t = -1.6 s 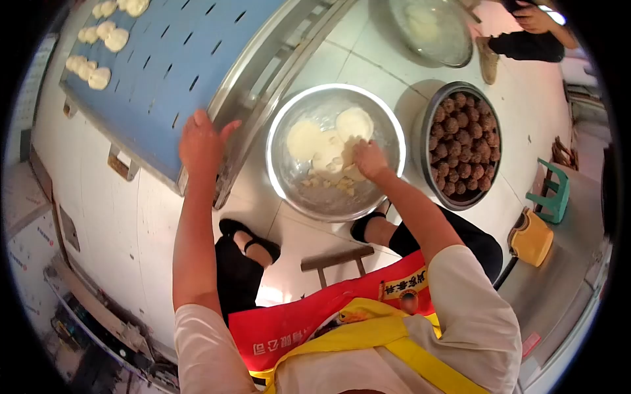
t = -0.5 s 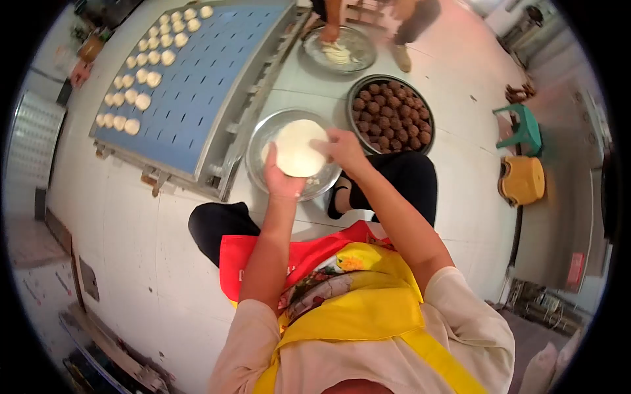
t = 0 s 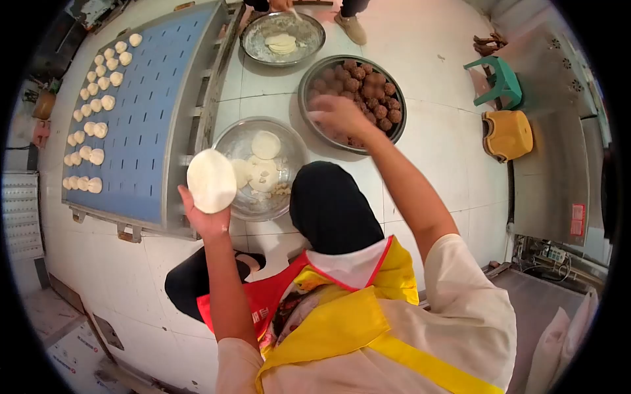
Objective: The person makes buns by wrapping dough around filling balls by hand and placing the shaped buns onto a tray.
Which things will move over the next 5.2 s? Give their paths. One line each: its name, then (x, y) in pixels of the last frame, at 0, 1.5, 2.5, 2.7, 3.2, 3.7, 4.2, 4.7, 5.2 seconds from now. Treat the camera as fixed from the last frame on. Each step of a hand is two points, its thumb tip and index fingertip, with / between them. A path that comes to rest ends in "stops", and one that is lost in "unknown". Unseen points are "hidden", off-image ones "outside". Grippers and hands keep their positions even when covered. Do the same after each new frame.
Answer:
white dough wrapper / bun: (211, 181) (229, 179) (237, 229) (239, 229) (239, 230) (243, 231) (241, 226) stops
brown filling ball: hidden (235, 178) (232, 222) (234, 219) (237, 222) (247, 226) (243, 226) stops
left hand: (180, 188)/(198, 165) (205, 180)/(229, 155) (231, 225)/(230, 202) (231, 222)/(225, 202) (234, 223)/(228, 204) (240, 226)/(233, 208) (234, 218)/(229, 205) stops
right hand: (311, 116)/(317, 107) (244, 192)/(227, 164) (234, 201)/(239, 197) (229, 202)/(234, 198) (234, 212)/(234, 206) (242, 218)/(241, 211) (241, 215)/(243, 208) (238, 217)/(239, 210) (240, 216)/(238, 211)

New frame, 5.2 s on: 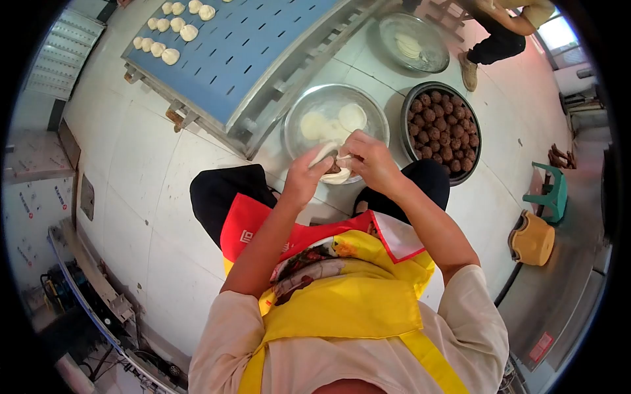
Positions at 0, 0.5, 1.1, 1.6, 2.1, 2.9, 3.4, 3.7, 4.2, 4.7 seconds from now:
white dough wrapper / bun: (332, 165) (327, 157) (330, 160) (325, 158) (326, 168) (322, 173) (327, 161) (338, 170) stops
left hand: (330, 159)/(332, 145) (327, 150)/(325, 137) (328, 154)/(326, 138) (303, 140)/(321, 135) (310, 136)/(334, 141) (313, 128)/(335, 150) (310, 132)/(339, 149) (333, 134)/(353, 152) (314, 136)/(343, 140) (300, 140)/(334, 136)
right hand: (343, 161)/(344, 155) (336, 150)/(343, 150) (336, 154)/(340, 150) (333, 154)/(336, 150) (332, 167)/(332, 159) (325, 172)/(328, 161) (331, 164)/(337, 122) (320, 167)/(329, 141) (319, 165)/(319, 140) (316, 167)/(320, 140)

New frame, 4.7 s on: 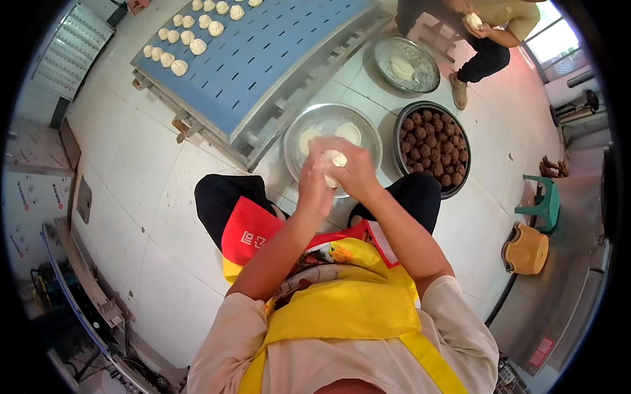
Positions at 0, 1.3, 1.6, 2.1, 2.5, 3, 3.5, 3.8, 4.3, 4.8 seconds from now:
white dough wrapper / bun: (333, 167) (336, 177) (334, 175) (333, 171) (333, 172) (330, 172) (327, 176) (322, 162) (325, 159) (313, 156)
left hand: (302, 145)/(332, 143) (318, 146)/(341, 151) (329, 151)/(341, 151) (315, 147)/(335, 148) (323, 152)/(334, 150) (310, 149)/(329, 149) (310, 147)/(332, 155) (300, 146)/(311, 143) (298, 154)/(323, 138) (284, 136)/(317, 128)
right hand: (316, 167)/(319, 145) (322, 168)/(323, 162) (318, 170)/(321, 159) (316, 162)/(321, 154) (317, 165)/(316, 155) (313, 167)/(312, 152) (312, 167)/(308, 153) (318, 160)/(332, 145) (336, 147)/(335, 136) (334, 150)/(333, 144)

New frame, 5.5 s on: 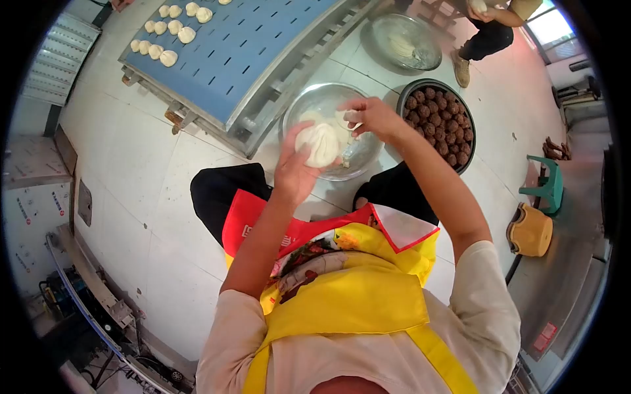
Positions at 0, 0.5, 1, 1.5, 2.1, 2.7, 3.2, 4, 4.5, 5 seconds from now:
white dough wrapper / bun: (317, 145) (328, 145) (329, 150) (333, 143) (333, 145) (322, 167) (295, 231) (254, 164) (248, 170) (245, 175)
left hand: (311, 150)/(314, 127) (288, 127)/(324, 122) (295, 126)/(333, 127) (298, 126)/(334, 126) (294, 123)/(334, 124) (276, 143)/(323, 140) (241, 190)/(295, 177) (222, 146)/(260, 139) (218, 151)/(254, 143) (208, 159)/(247, 147)
right hand: (346, 116)/(339, 110) (334, 152)/(339, 122) (339, 156)/(342, 125) (315, 173)/(332, 119) (315, 177)/(324, 125) (301, 193)/(315, 147) (278, 256)/(274, 197) (236, 184)/(236, 146) (236, 197)/(226, 149) (237, 193)/(218, 159)

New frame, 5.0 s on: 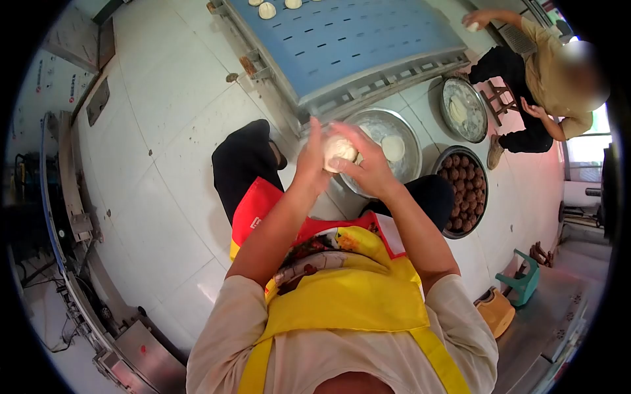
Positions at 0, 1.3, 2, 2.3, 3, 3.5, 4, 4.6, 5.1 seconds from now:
white dough wrapper / bun: (339, 153) (313, 68) stops
white dough wrapper: (360, 136) (360, 136) (360, 136) (360, 136) (360, 136) (360, 136) (360, 136) (367, 138) (391, 130)
left hand: (310, 119)/(341, 130) (218, 82)/(237, 79) (241, 81)/(253, 81) (251, 81)/(260, 80) (262, 82)/(269, 80) (293, 81)/(300, 80) (315, 83)/(316, 88) (324, 86)/(324, 91) (363, 113)/(374, 132)
right hand: (334, 163)/(334, 126) (313, 71)/(308, 58) (315, 72)/(304, 66) (312, 77)/(304, 65) (304, 69)/(303, 51) (413, 77)/(416, 72) (366, 139)/(371, 137) (373, 139)/(378, 140) (396, 141)/(398, 133)

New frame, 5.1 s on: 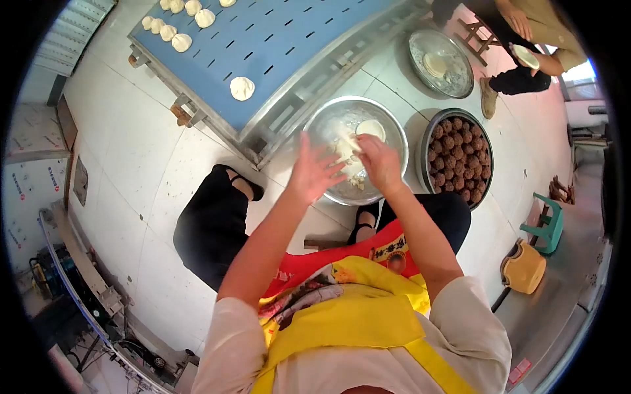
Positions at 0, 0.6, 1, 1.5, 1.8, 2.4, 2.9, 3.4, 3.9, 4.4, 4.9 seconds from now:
white dough wrapper: (348, 143) (353, 147) (347, 151) (339, 133) (373, 134) (357, 146) (381, 144) (388, 160) (358, 209) (355, 211) (352, 207)
brown filling ball: hidden hidden hidden hidden hidden (461, 183) (465, 178) (393, 160) (358, 206) stops
left hand: (306, 136)/(331, 148) (336, 139)/(354, 129) (337, 146)/(344, 139) (315, 128)/(327, 118) (347, 116)/(373, 100) (342, 130)/(356, 124) (369, 126)/(382, 127) (360, 139)/(392, 134) (356, 215)/(363, 181) (358, 202)/(358, 178) (354, 199)/(351, 180)
right hand: (359, 155)/(358, 144) (371, 151)/(373, 144) (364, 135)/(365, 134) (349, 137)/(351, 129) (387, 159)/(393, 127) (455, 186)/(464, 183) (459, 179)/(468, 179) (400, 176)/(404, 146) (381, 170)/(376, 171) (374, 185)/(378, 187) (369, 194)/(371, 191)

